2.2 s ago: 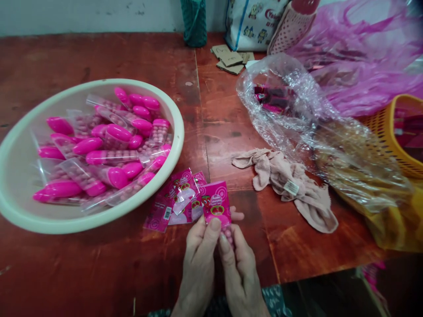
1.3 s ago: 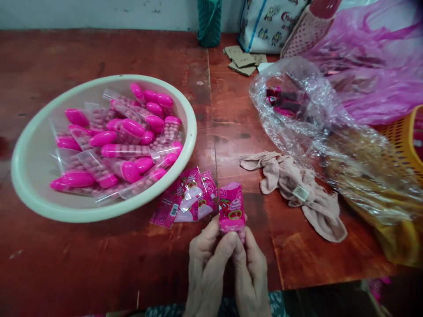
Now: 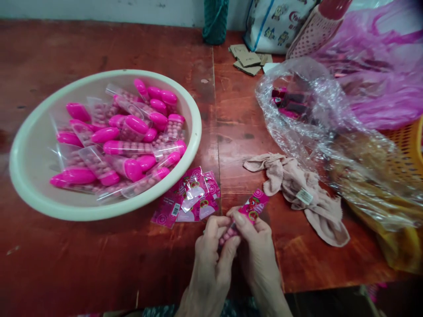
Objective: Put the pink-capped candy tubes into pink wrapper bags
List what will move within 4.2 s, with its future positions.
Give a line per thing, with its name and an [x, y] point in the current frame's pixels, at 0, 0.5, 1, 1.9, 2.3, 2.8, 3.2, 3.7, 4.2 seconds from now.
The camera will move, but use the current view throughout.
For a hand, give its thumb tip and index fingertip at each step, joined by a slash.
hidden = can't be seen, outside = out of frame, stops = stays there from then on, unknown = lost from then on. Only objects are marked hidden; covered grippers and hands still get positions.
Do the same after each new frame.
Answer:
pink-capped candy tube: [233, 231] [230, 225] [229, 221] [227, 234] [229, 234] [229, 229] [222, 229] [223, 219] [209, 247]
pink printed wrapper bag: [251, 210] [241, 205] [239, 204] [221, 209] [224, 209] [226, 208] [217, 212] [221, 215] [209, 246]
left hand: [238, 234]/[236, 227] [232, 223]/[227, 205] [233, 221]/[232, 214] [223, 218]/[234, 214] [225, 221]/[237, 216] [231, 219]/[235, 212] [219, 210]/[233, 209] [227, 217]/[233, 214] [197, 233]/[195, 223]
right hand: [234, 214]/[230, 216] [245, 214]/[234, 229] [236, 216]/[230, 212] [238, 245]/[222, 243] [237, 242]/[223, 238] [228, 241]/[219, 233] [228, 237]/[216, 240] [229, 229]/[216, 238] [215, 268]/[205, 264]

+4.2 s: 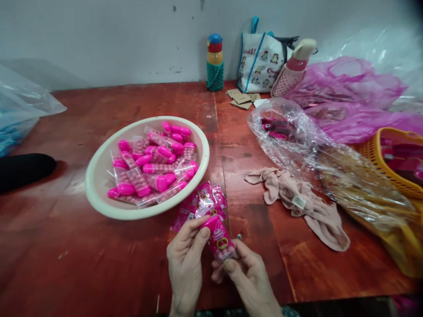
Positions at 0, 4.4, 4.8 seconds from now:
beige cloth: [298, 199] [298, 209] [292, 195]
left hand: [211, 227]/[209, 220] [290, 204]/[286, 198] [263, 225]/[272, 220]
right hand: [226, 254]/[218, 257] [302, 211]/[294, 202] [304, 193]/[297, 186]

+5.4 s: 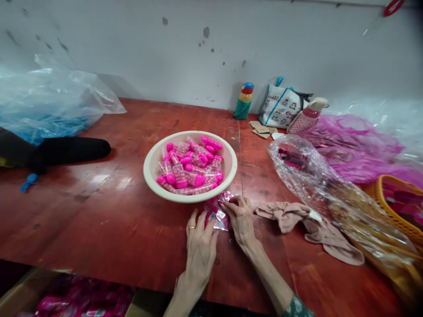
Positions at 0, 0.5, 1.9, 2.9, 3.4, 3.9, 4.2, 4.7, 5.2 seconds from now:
pink printed wrapper bag: [221, 207] [226, 220] [212, 228] [166, 223] [164, 220] [166, 215] [170, 216] [180, 217] [178, 219]
pink-capped candy tube: hidden hidden hidden hidden [202, 181] [204, 205] [205, 210] [203, 217] [203, 222]
left hand: [213, 228]/[218, 219] [225, 212]/[229, 214] [211, 230]/[208, 229] [160, 218]/[155, 217] [157, 212]/[153, 213] [160, 211]/[155, 212] [163, 213]/[157, 212] [177, 213]/[169, 205] [176, 213]/[178, 205]
right hand: [226, 203]/[220, 204] [233, 235]/[228, 222] [222, 232]/[217, 244] [206, 203]/[195, 183] [193, 188]/[191, 190] [216, 196]/[214, 197] [215, 206]/[216, 206] [214, 214]/[215, 215] [214, 223]/[216, 224]

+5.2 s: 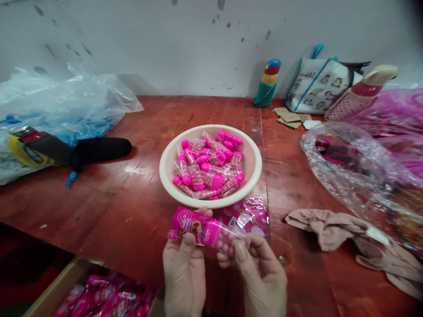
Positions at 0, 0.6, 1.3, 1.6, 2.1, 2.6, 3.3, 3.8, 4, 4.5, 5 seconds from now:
pink printed wrapper bag: [194, 229] [197, 226] [203, 224] [202, 224] [207, 223] [201, 224] [198, 231] [201, 228] [196, 227] [200, 228] [205, 236]
pink-capped candy tube: [223, 240] [222, 245] [220, 246] [219, 245] [220, 246] [215, 245] [213, 247] [216, 244] [212, 247] [213, 247] [218, 246]
left hand: [190, 227]/[193, 214] [203, 235]/[209, 223] [218, 231]/[223, 228] [215, 236]/[221, 229] [209, 239]/[217, 233] [207, 231]/[216, 222] [210, 238]/[213, 226] [210, 236]/[215, 222] [204, 236]/[205, 219] [207, 236]/[208, 219] [210, 240]/[216, 225]
right hand: [237, 242]/[238, 240] [228, 255]/[232, 255] [225, 254]/[230, 254] [225, 252]/[227, 253] [226, 253]/[228, 255] [219, 256]/[222, 260] [217, 258]/[220, 259] [220, 253]/[224, 254] [217, 255]/[221, 257] [222, 252]/[220, 260] [221, 258]/[226, 250]

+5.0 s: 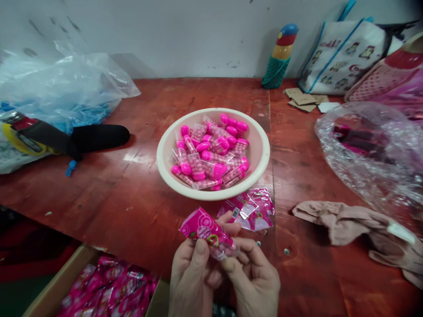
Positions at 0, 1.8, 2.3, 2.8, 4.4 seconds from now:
pink printed wrapper bag: [204, 231] [214, 245] [224, 259] [230, 258] hidden
pink-capped candy tube: [218, 242] [214, 248] [223, 257] [230, 258] hidden
left hand: [209, 236]/[217, 219] [210, 239]/[205, 225] [221, 242]/[223, 231] [230, 247]/[228, 232] unknown

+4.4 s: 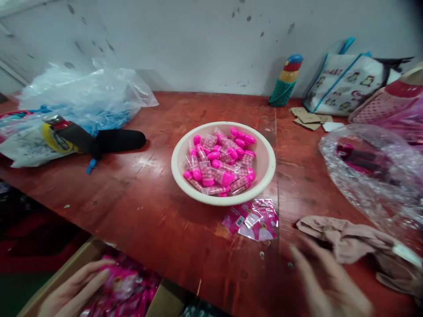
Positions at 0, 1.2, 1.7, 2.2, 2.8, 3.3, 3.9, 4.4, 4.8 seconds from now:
beige cloth: [364, 244] [371, 247] [377, 234] stops
pink printed wrapper bag: [235, 219] [235, 219] [231, 220] [228, 227] [257, 266] [250, 268] [255, 247] [251, 242] [245, 239]
right hand: [292, 253]/[299, 235] [403, 250]/[401, 240] [290, 253]/[288, 242] [273, 254]/[269, 242] [261, 253]/[265, 247] [261, 248]/[259, 256] [255, 251]/[254, 255] [256, 254]/[255, 246] [258, 244]/[253, 255]

